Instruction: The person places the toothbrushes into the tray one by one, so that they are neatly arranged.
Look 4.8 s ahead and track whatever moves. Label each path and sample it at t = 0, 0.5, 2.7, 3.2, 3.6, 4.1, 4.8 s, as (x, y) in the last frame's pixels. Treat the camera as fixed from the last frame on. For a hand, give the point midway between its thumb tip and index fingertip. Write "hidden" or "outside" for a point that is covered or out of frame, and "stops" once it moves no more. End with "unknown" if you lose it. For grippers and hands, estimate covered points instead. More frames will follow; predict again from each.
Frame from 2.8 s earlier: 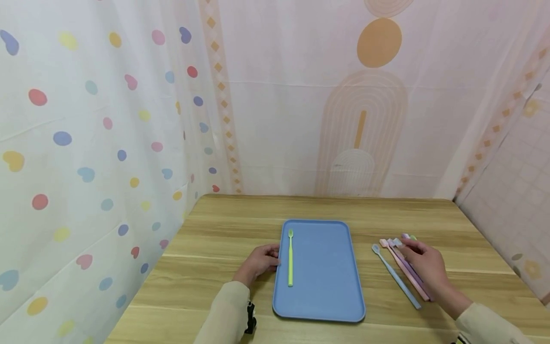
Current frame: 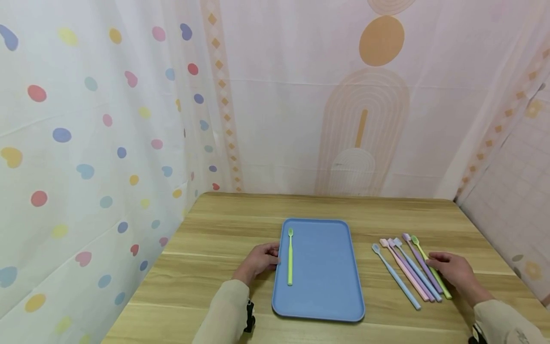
lime green toothbrush: (431, 267) (433, 267) (436, 256) (425, 248) (415, 244) (401, 243) (382, 242)
right hand: (413, 255) (413, 256) (420, 246) (409, 238) (397, 236) (384, 235) (365, 234)

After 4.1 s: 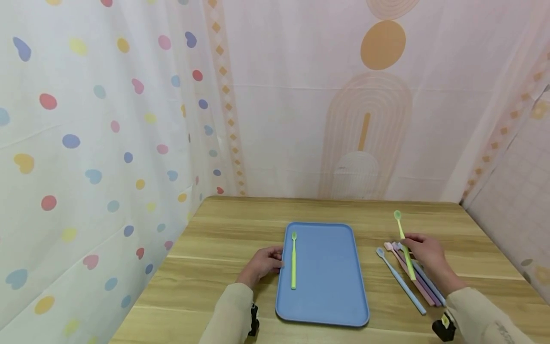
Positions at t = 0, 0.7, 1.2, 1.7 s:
lime green toothbrush: (405, 246) (386, 245) (369, 246) hidden
right hand: (388, 238) (368, 237) (352, 237) unknown

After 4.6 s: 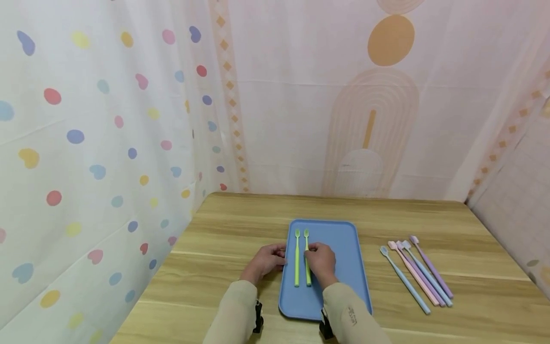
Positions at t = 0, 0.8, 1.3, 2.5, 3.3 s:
right hand: (294, 248) (293, 247) (295, 247) (299, 241) (327, 233)

